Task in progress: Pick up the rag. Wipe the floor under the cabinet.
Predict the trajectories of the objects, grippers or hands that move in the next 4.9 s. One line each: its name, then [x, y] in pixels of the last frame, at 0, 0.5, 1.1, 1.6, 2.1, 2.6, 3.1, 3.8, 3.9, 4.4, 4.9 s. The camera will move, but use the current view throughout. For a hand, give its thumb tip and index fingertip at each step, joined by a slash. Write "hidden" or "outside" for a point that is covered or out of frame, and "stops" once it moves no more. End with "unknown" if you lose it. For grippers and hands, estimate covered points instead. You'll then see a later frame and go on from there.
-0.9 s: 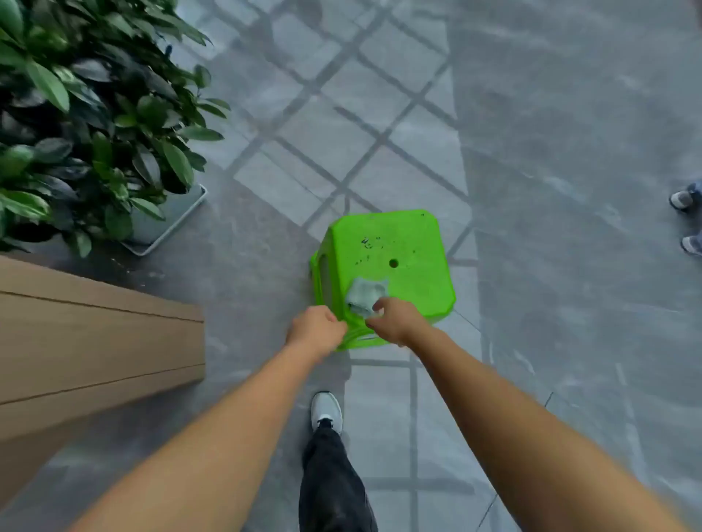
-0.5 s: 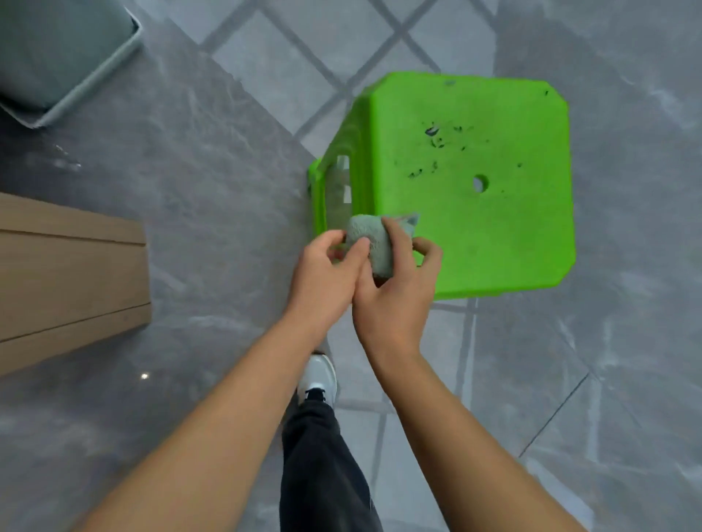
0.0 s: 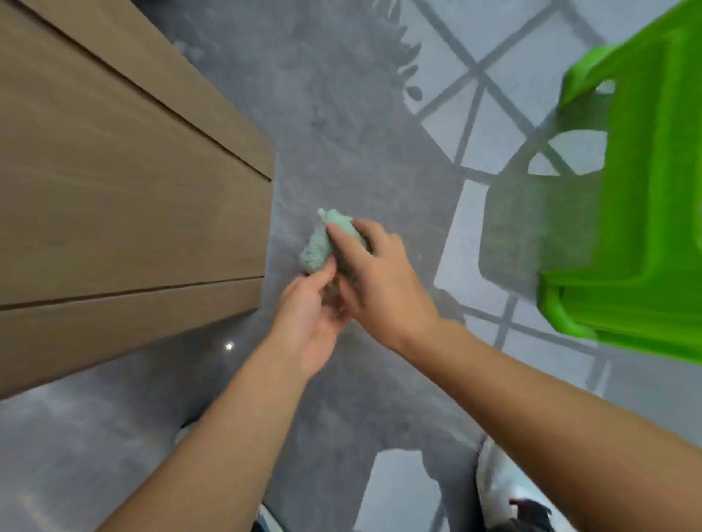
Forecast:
green and pink rag: [329, 241] [292, 151] [288, 188] [284, 205] [283, 250] [267, 237] [277, 244] [285, 189] [305, 138] [299, 125] [255, 351]
left hand: [338, 257]/[348, 252] [318, 316]/[285, 302] [340, 352]/[261, 347] [339, 358]/[253, 348] [333, 363]/[250, 349] [335, 358]/[247, 347] [337, 359]/[248, 347] [330, 360]/[246, 348] [331, 359]/[246, 349] [336, 354]/[247, 348] [219, 429]/[184, 424]
right hand: [343, 272]/[334, 222] [296, 167]/[287, 137] [299, 197]/[298, 177] [296, 211]/[290, 192] [308, 287]/[284, 236] [293, 258]/[286, 217] [287, 295]/[266, 255] [307, 233]/[291, 201] [302, 193]/[298, 154] [291, 176]/[295, 136] [286, 428]/[254, 392]

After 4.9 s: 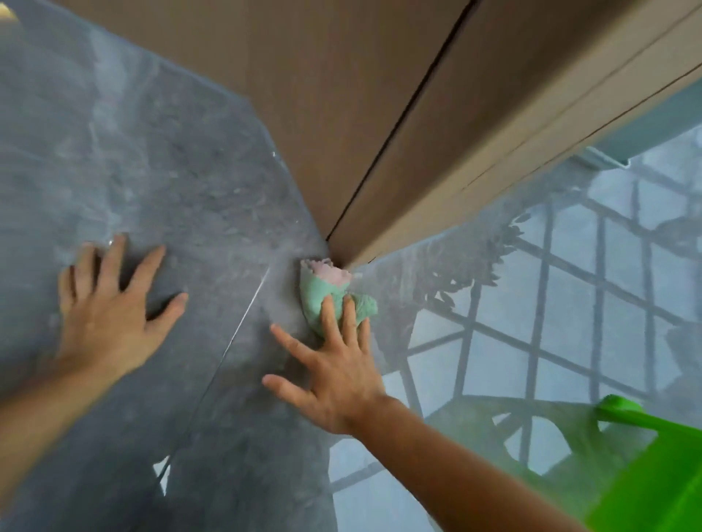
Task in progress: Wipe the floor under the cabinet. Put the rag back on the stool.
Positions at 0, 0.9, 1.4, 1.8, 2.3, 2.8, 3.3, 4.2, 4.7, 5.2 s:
green and pink rag: [330, 294] [260, 203] [209, 92] [285, 247] [296, 263] [355, 293] [543, 290] [378, 271] hidden hidden
left hand: [189, 300]/[160, 257] [178, 311]/[158, 259] [178, 305]/[158, 254] [173, 303]/[150, 254] [172, 301]/[148, 258] [174, 298]/[147, 259] [169, 298]/[145, 258] [187, 319]/[160, 292] unknown
right hand: [271, 372]/[277, 316] [215, 277]/[234, 218] [174, 148]/[195, 104] [248, 323]/[264, 264] [280, 327]/[290, 295] [296, 354]/[317, 300] [494, 276]/[508, 277] [357, 296]/[352, 310] unknown

